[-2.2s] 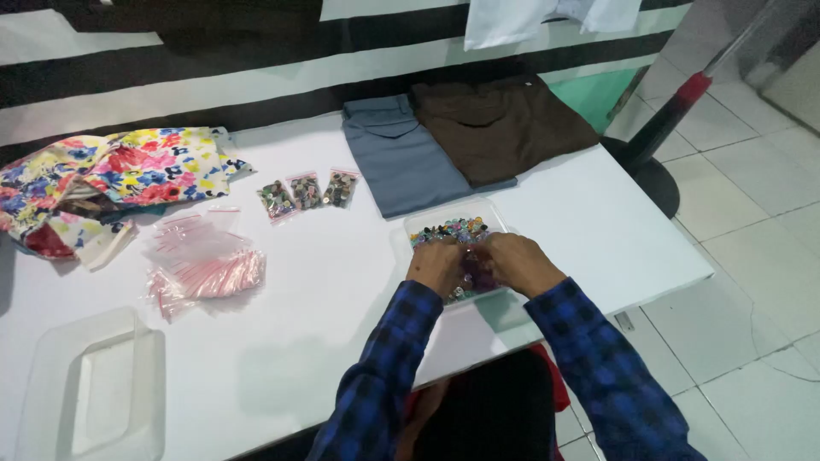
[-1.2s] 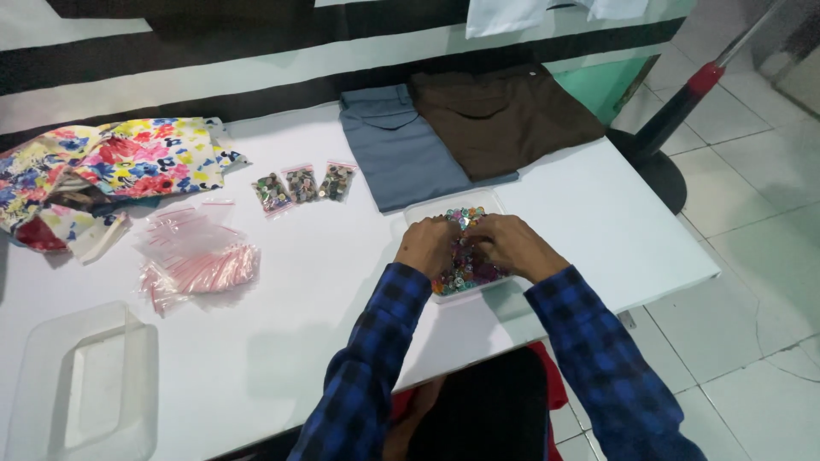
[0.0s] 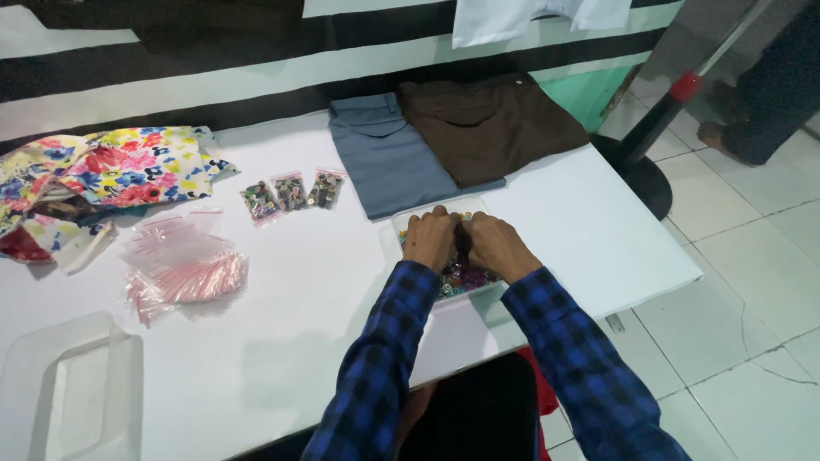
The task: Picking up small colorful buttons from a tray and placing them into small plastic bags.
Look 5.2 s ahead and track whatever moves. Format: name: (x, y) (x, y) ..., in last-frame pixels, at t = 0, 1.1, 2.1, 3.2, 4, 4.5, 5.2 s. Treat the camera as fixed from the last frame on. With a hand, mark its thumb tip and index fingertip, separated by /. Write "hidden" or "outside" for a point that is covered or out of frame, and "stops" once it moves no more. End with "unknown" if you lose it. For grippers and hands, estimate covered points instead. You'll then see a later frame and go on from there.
left hand: (449, 232)/(458, 223) (446, 232)/(454, 228) (445, 237)/(454, 225) (414, 236)/(412, 229) (311, 300)/(311, 290) (314, 306)/(311, 290) (339, 275)/(332, 263)
right hand: (477, 241)/(473, 233) (476, 239)/(470, 236) (452, 233)/(448, 234) (418, 222)/(413, 218) (310, 297)/(308, 289) (315, 302)/(312, 286) (363, 292)/(365, 272)

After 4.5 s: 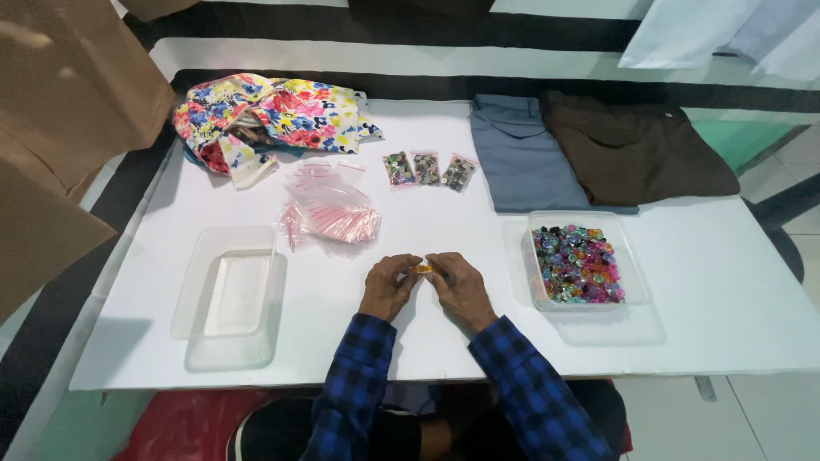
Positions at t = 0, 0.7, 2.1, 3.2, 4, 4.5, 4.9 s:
left hand: (418, 276)/(420, 262) (475, 252)/(471, 239) (560, 248)/(568, 243) (547, 257)/(549, 260) (546, 252)/(548, 253) (563, 245)/(570, 245) (573, 252)/(574, 248)
right hand: (428, 272)/(428, 258) (501, 273)/(506, 256) (595, 257)/(581, 249) (588, 259)/(583, 249) (580, 260)/(572, 255) (587, 251)/(584, 241) (591, 252)/(578, 244)

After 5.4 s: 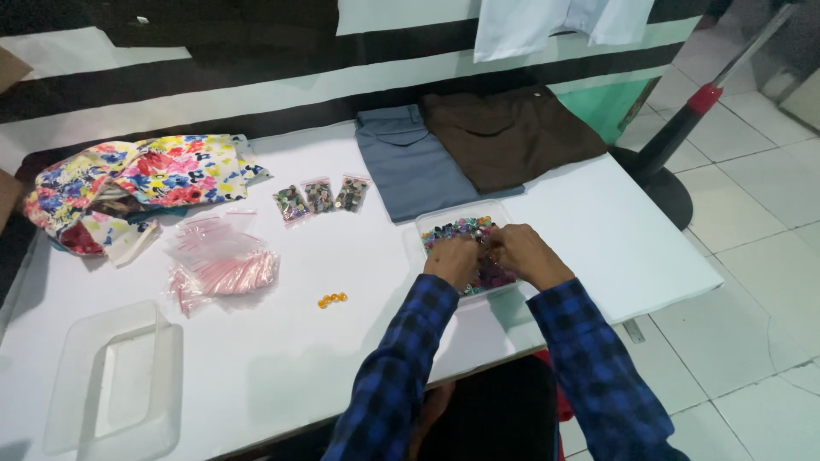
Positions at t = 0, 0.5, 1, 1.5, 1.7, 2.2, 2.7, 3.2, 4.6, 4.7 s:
left hand: (469, 258)/(468, 259) (464, 256)/(465, 259) (465, 246)/(472, 239) (467, 244)/(474, 239) (463, 248)/(467, 245) (470, 231)/(467, 227) (471, 225)/(471, 220) (456, 250)/(456, 246) (468, 224)/(465, 217) (468, 224)/(464, 216)
right hand: (495, 248)/(489, 245) (487, 251)/(493, 246) (487, 247)/(474, 234) (490, 244)/(482, 239) (490, 246)/(481, 241) (480, 236)/(476, 231) (489, 224)/(480, 221) (482, 244)/(477, 233) (482, 218)/(471, 222) (480, 226)/(473, 222)

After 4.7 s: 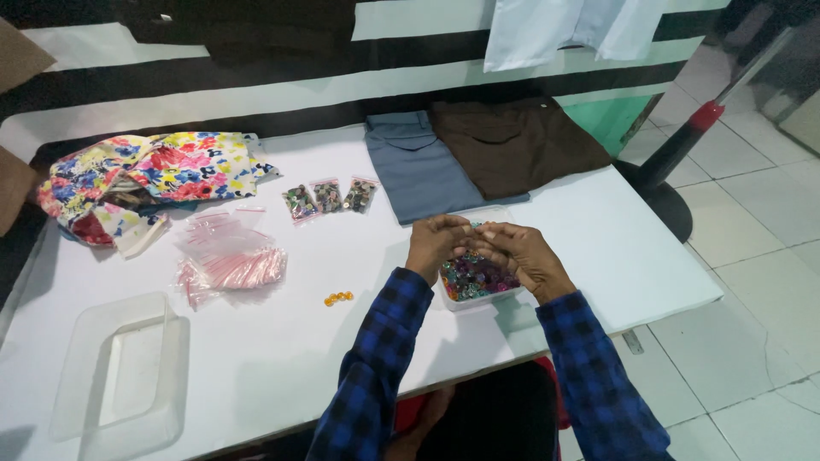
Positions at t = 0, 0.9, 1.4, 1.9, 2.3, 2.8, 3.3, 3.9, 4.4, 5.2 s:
bunch of orange buttons: (338, 298) (338, 298) (338, 298) (336, 292) (335, 295) (323, 298) hidden hidden hidden (313, 300)
bunch of orange buttons: hidden (321, 306) (342, 299) (349, 301) (347, 297) (343, 300) hidden hidden hidden hidden
left hand: (472, 230)/(469, 222) (324, 308)/(323, 297) (342, 307)/(340, 297) (337, 310)/(330, 290) (343, 304)/(343, 290) (332, 311)/(328, 290) (275, 289)/(272, 281) (280, 289)/(266, 271) (277, 289)/(262, 269) (296, 273)/(297, 265)
right hand: (485, 231)/(478, 227) (346, 315)/(343, 307) (344, 307)/(343, 297) (347, 309)/(353, 281) (345, 302)/(340, 281) (337, 304)/(340, 271) (254, 228)/(258, 221) (256, 224)/(259, 227) (254, 219)/(249, 217) (340, 243)/(333, 246)

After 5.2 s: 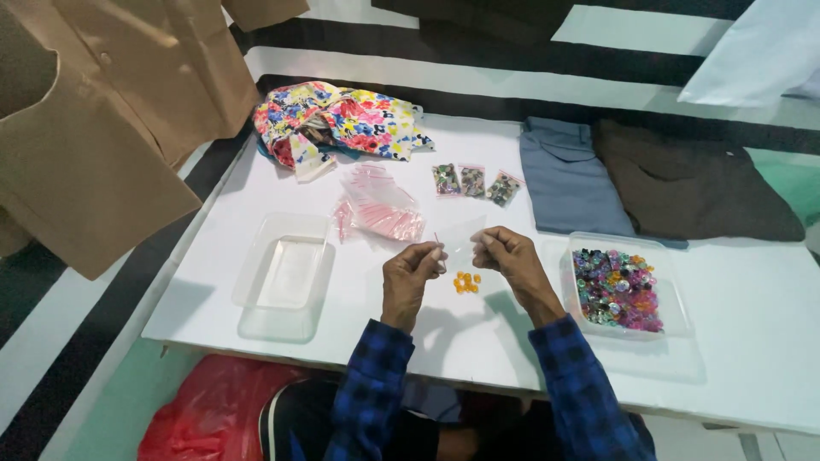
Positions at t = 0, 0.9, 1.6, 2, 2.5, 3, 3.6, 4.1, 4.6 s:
left hand: (440, 252)/(439, 245) (453, 259)/(453, 255) (449, 266)/(451, 258) (447, 259)/(446, 259) (441, 256)/(445, 253) (458, 264)/(458, 256) (459, 261)/(459, 261) (445, 257)/(446, 254) (444, 261)/(446, 258)
right hand: (484, 237)/(474, 238) (466, 263)/(469, 253) (469, 266)/(476, 253) (473, 266)/(472, 259) (466, 272)/(453, 264) (474, 260)/(480, 252) (475, 259)/(482, 250) (477, 269)/(459, 265) (481, 275)/(467, 272)

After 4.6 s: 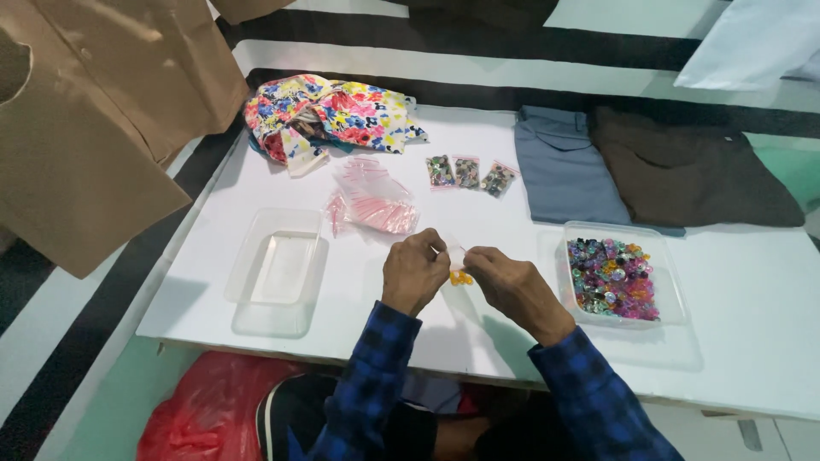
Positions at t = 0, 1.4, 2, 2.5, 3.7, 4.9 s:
small clear zip bag: (455, 254) (426, 265) (433, 263) (441, 265) (434, 266) (445, 270)
bunch of orange buttons: (460, 277) (460, 277) (460, 277) (460, 277) (456, 272) (461, 259)
pinch of orange buttons: hidden (472, 272) (464, 262) (455, 251) (431, 281) (440, 284)
left hand: (440, 255)/(441, 253) (419, 260)/(418, 259) (427, 259)/(428, 255) (438, 265)/(435, 262) (428, 261)/(426, 261) (438, 267)/(437, 266)
right hand: (477, 269)/(462, 266) (478, 283)/(471, 263) (478, 279)/(473, 276) (458, 255)/(451, 248) (466, 282)/(463, 272) (462, 263)/(455, 254)

